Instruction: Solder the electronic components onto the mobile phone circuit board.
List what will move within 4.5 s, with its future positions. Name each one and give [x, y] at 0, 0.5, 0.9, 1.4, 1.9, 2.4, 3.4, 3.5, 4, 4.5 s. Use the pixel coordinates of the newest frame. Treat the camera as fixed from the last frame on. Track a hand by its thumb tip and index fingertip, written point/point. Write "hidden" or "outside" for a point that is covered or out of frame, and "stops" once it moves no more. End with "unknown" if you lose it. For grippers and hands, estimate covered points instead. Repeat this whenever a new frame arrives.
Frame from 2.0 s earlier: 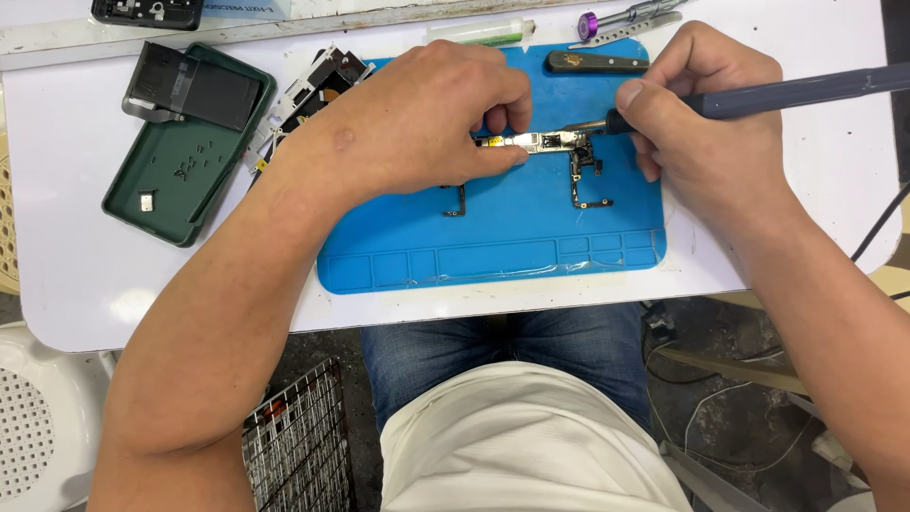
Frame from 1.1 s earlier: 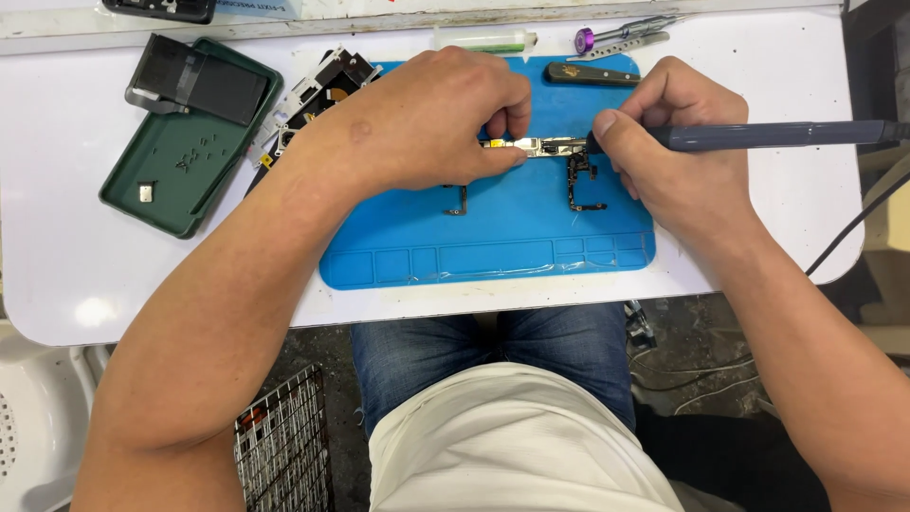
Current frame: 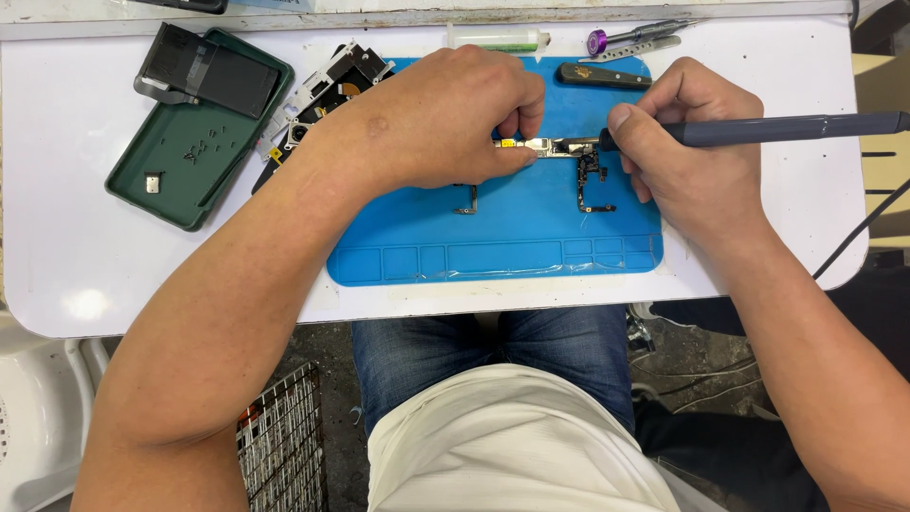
dark gray soldering iron: [742, 131] [744, 131] [744, 131] [743, 129] [747, 125] [748, 125] [761, 136] [752, 131] stops
right hand: [614, 105]/[636, 135] [615, 106]/[639, 134] [618, 107]/[640, 136] [618, 107]/[641, 136] [621, 101]/[646, 132] [618, 105]/[641, 133] [634, 104]/[655, 134] [629, 108]/[651, 135] stops

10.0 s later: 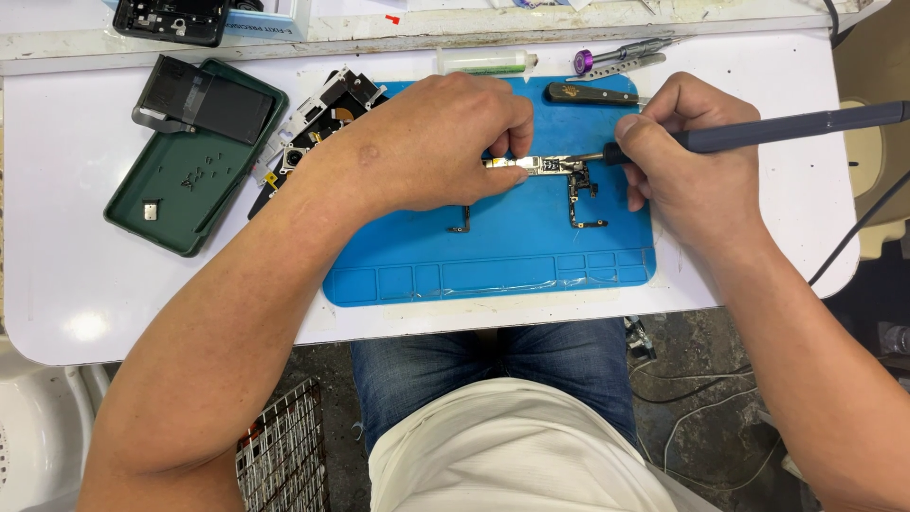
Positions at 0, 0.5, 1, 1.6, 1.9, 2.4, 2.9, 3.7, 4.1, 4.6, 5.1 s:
dark gray soldering iron: [746, 132] [745, 132] [747, 134] [747, 135] [748, 134] [749, 132] [752, 132] [753, 130] [796, 115] [788, 118] [785, 116]
phone circuit board: [530, 165] [529, 164] [529, 165] [531, 166] [531, 165] [531, 165] [531, 166] [530, 164] [533, 166] [545, 176] [543, 174]
left hand: [519, 175]/[512, 161] [518, 175]/[512, 161] [519, 174]/[511, 162] [519, 173]/[511, 163] [521, 174]/[512, 161] [521, 175]/[513, 162] [522, 174]/[514, 161] [518, 175]/[511, 161] [519, 177]/[534, 149] [533, 183]/[545, 180] [532, 179]/[542, 173]
right hand: [620, 118]/[643, 148] [618, 120]/[640, 149] [619, 120]/[640, 149] [619, 120]/[640, 148] [619, 121]/[641, 149] [619, 125]/[641, 152] [624, 117]/[645, 146] [624, 116]/[646, 144] [681, 75]/[702, 109] [670, 76]/[687, 108] [667, 78]/[684, 108]

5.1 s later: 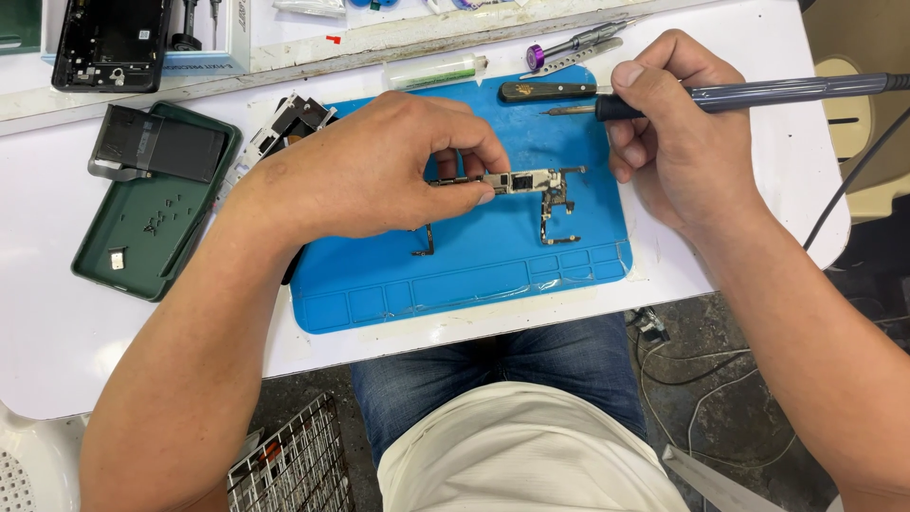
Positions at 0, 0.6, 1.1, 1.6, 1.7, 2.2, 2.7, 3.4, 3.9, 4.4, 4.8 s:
dark gray soldering iron: [741, 97] [702, 121] [693, 120] [687, 123] [686, 125] [679, 129] [685, 130] [694, 125] stops
phone circuit board: [499, 182] [484, 169] stops
left hand: [488, 189]/[500, 181] [471, 181]/[465, 169] stops
right hand: [616, 69]/[638, 98] [571, 112]/[600, 138] [564, 114]/[592, 142] [559, 114]/[585, 143] [557, 115]/[582, 143] [548, 120]/[573, 143] [553, 119]/[578, 143] [562, 117]/[587, 140] [567, 117]/[591, 141] stops

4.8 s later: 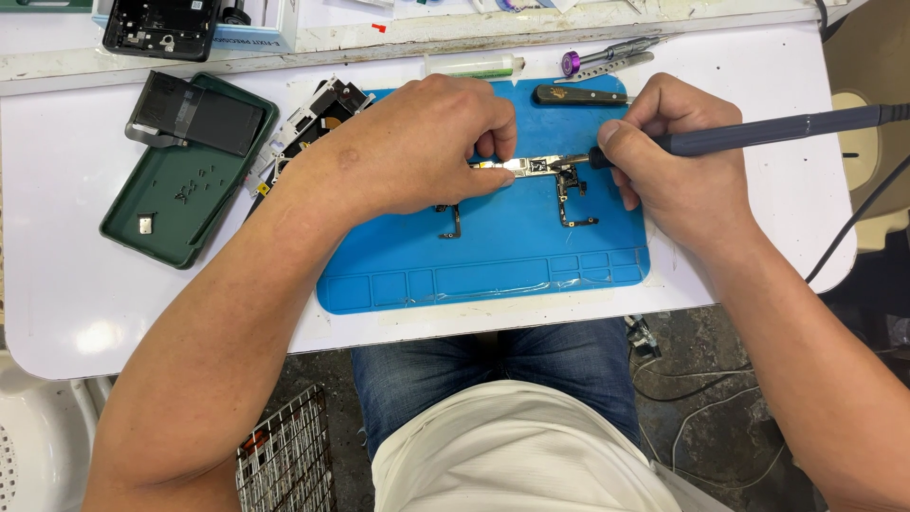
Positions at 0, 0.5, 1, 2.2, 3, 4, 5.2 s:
dark gray soldering iron: [732, 137] [727, 140] [715, 145] [720, 142] [738, 135] [737, 142] [727, 144]
left hand: [507, 177]/[499, 164] [506, 177]/[499, 165] [505, 177]/[496, 166] [505, 177]/[497, 166] [489, 144]/[502, 160] [504, 177]/[499, 169] [505, 181]/[501, 167]
right hand: [603, 125]/[626, 151] [596, 124]/[619, 150] [583, 127]/[606, 151] [588, 132]/[608, 156] [614, 108]/[629, 131] [610, 119]/[634, 150] [590, 128]/[613, 154]

